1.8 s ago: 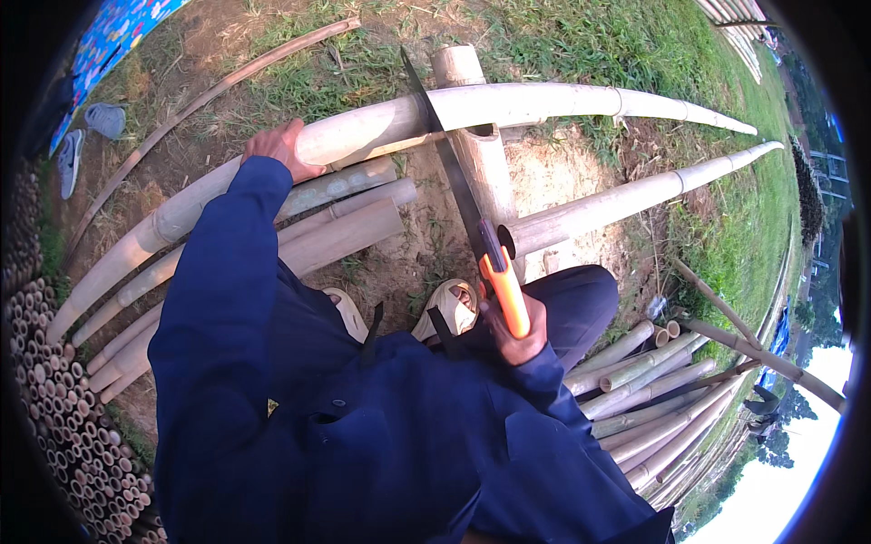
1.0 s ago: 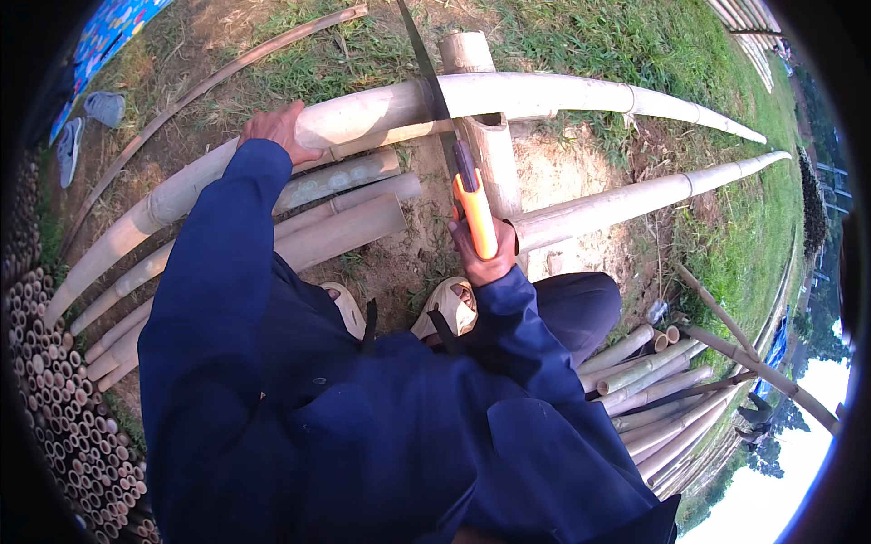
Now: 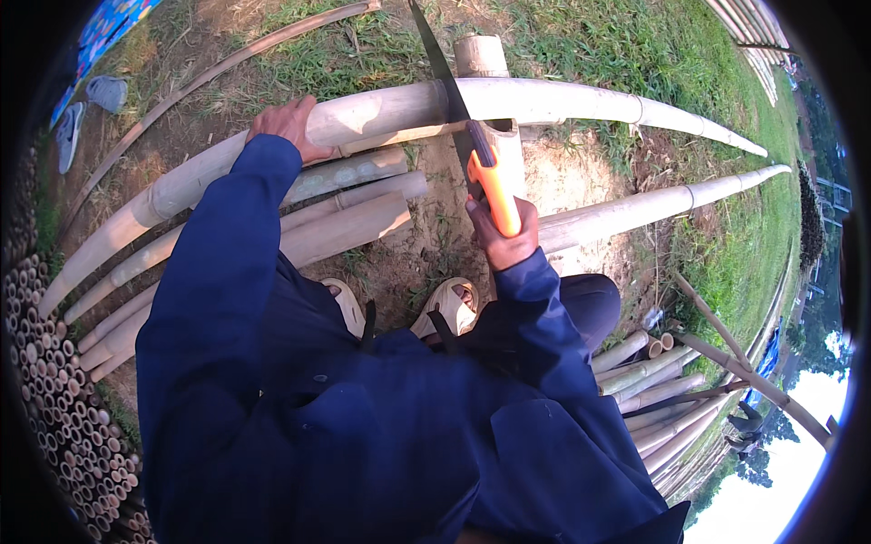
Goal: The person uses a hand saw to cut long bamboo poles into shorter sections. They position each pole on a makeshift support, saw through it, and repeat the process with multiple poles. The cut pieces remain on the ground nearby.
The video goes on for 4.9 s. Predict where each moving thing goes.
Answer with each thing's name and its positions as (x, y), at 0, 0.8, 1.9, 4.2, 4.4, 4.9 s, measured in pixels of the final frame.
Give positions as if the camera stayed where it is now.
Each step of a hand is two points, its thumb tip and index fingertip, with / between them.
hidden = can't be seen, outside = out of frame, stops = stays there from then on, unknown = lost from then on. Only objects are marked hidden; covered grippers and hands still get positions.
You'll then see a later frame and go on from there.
hand saw with orange handle: (468, 122) (493, 247) (497, 239) (451, 126) stops
right hand: (475, 218)/(479, 228) (499, 322)/(502, 302) (501, 312)/(503, 294) (452, 208)/(460, 199) stops

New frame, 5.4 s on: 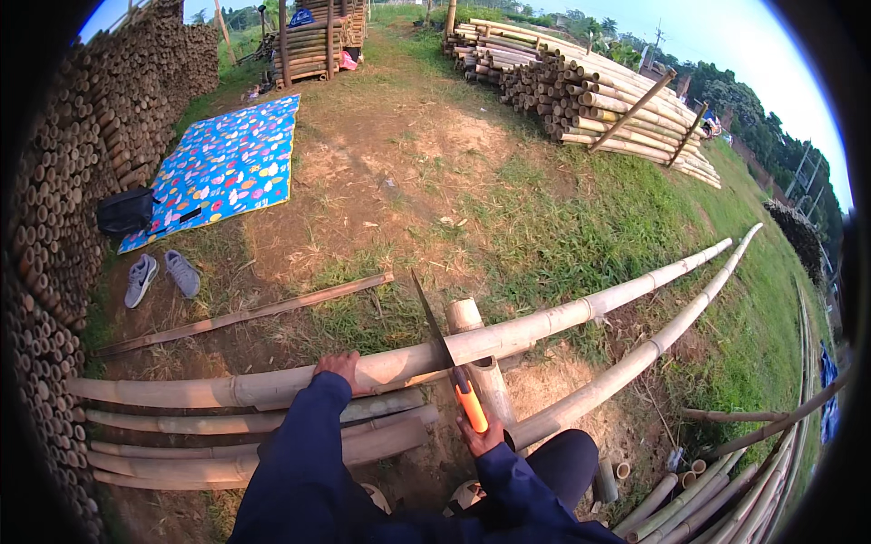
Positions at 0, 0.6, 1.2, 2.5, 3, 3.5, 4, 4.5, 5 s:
hand saw with orange handle: (452, 362) (457, 367) (473, 415) (456, 361) (468, 393) (482, 427) (489, 444) (494, 454) (494, 451)
right hand: (460, 419)/(466, 414) (466, 422)/(471, 425) (483, 467)/(485, 462) (471, 422)/(475, 428) (484, 443)/(487, 442) (495, 472)/(496, 465) (501, 487)/(502, 476) (506, 494)/(506, 482) (508, 498)/(507, 485)

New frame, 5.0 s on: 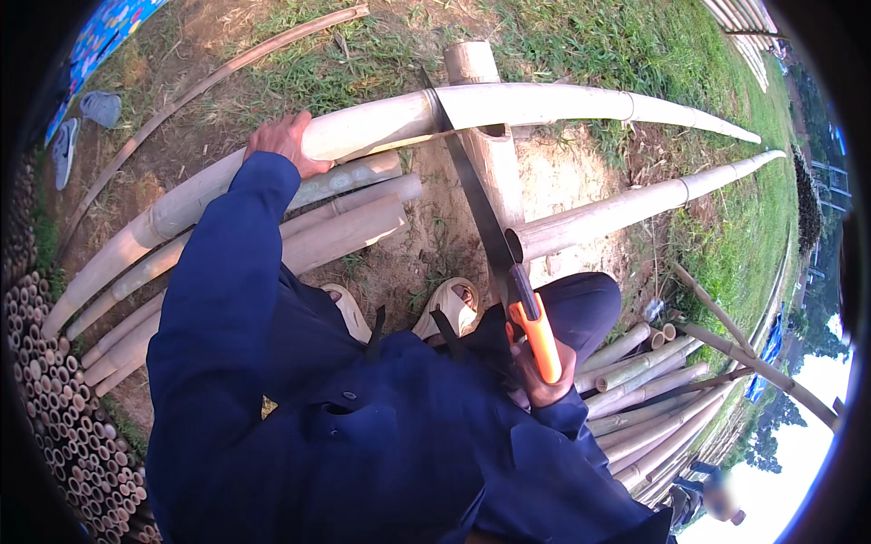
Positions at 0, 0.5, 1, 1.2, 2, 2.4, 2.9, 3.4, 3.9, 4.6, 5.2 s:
hand saw with orange handle: (502, 261) (494, 245) (493, 246) (474, 183) (468, 153) (468, 113) (468, 122) (473, 148) (486, 179) (462, 104) (465, 130)
right hand: (512, 335)/(513, 314) (504, 321)/(504, 304) (499, 319)/(501, 304) (487, 260)/(490, 263) (478, 241)/(482, 244) (470, 195)/(477, 207) (477, 213)/(482, 219) (486, 233)/(490, 232) (502, 251)/(503, 247) (466, 184)/(471, 191) (474, 219)/(476, 220)

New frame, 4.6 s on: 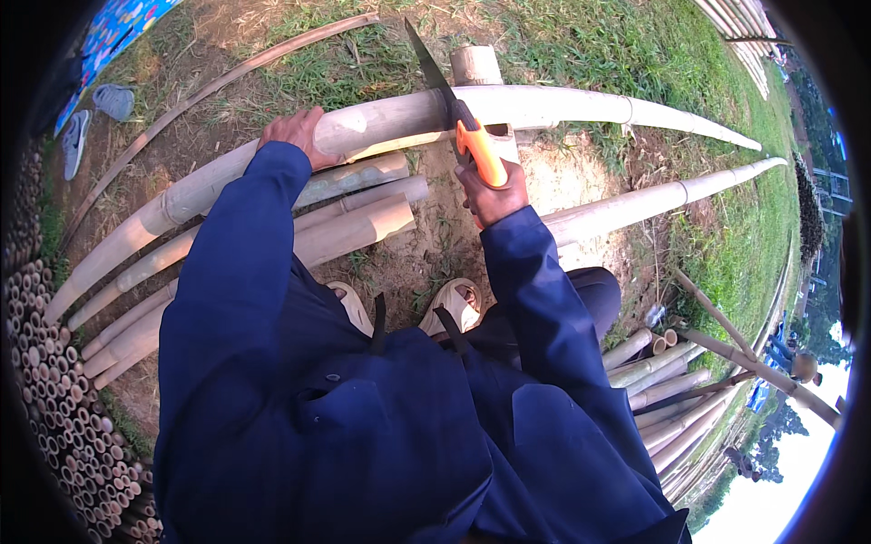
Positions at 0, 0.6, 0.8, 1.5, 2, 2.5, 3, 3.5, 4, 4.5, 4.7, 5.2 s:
hand saw with orange handle: (456, 106) (460, 131) (495, 256) (478, 204) (492, 246) (495, 257) (485, 233) (472, 193) (458, 139) (446, 114) (485, 247) (442, 107)
right hand: (462, 182)/(467, 189) (471, 215)/(474, 217) (509, 334)/(511, 313) (488, 267)/(490, 264) (500, 310)/(500, 296) (506, 334)/(507, 316) (493, 311)/(496, 295) (481, 280)/(484, 275) (465, 226)/(470, 226) (456, 196)/(460, 198) (493, 319)/(494, 304) (442, 185)/(452, 185)

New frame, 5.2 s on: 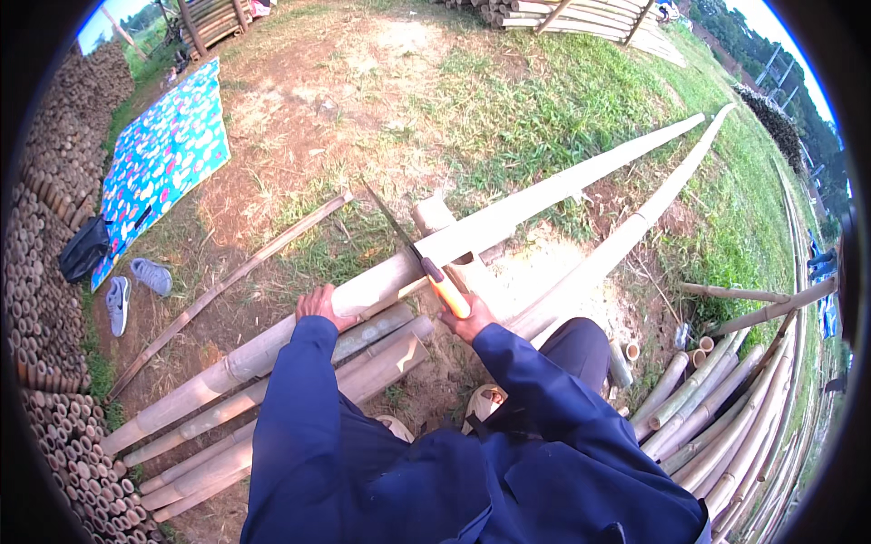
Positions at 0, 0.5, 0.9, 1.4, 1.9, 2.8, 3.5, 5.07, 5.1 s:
left hand: (355, 320)/(331, 286) (309, 384)/(287, 361) (355, 456)/(331, 428) (376, 477)/(358, 453) stops
right hand: (439, 315)/(447, 313) (445, 322)/(444, 297) (452, 314)/(447, 293) (458, 320)/(452, 303) (460, 321)/(460, 305) stops

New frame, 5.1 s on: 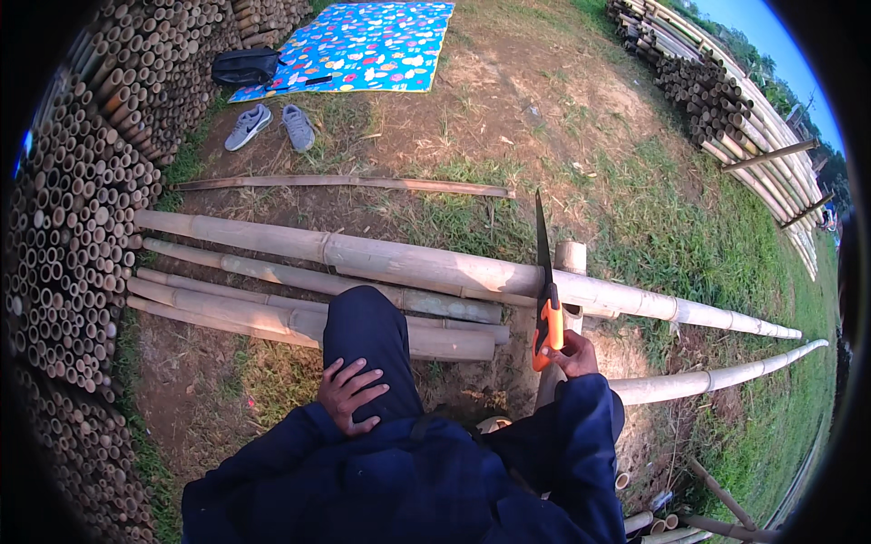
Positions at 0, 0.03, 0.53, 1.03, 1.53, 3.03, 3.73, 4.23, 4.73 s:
left hand: (377, 418)/(384, 389) (377, 418)/(384, 389) (379, 384)/(378, 340) (330, 290)/(325, 283) (339, 294)/(325, 300) (465, 319)/(456, 301) (473, 273)/(464, 252) (473, 284)/(465, 238) (468, 285)/(462, 244)
right hand: (544, 350)/(549, 340) (544, 350)/(549, 340) (542, 343)/(544, 333) (546, 339)/(550, 333) (546, 338)/(550, 334) (543, 338)/(548, 326) (539, 333)/(547, 330) (537, 336)/(546, 327) (546, 328)/(544, 331)

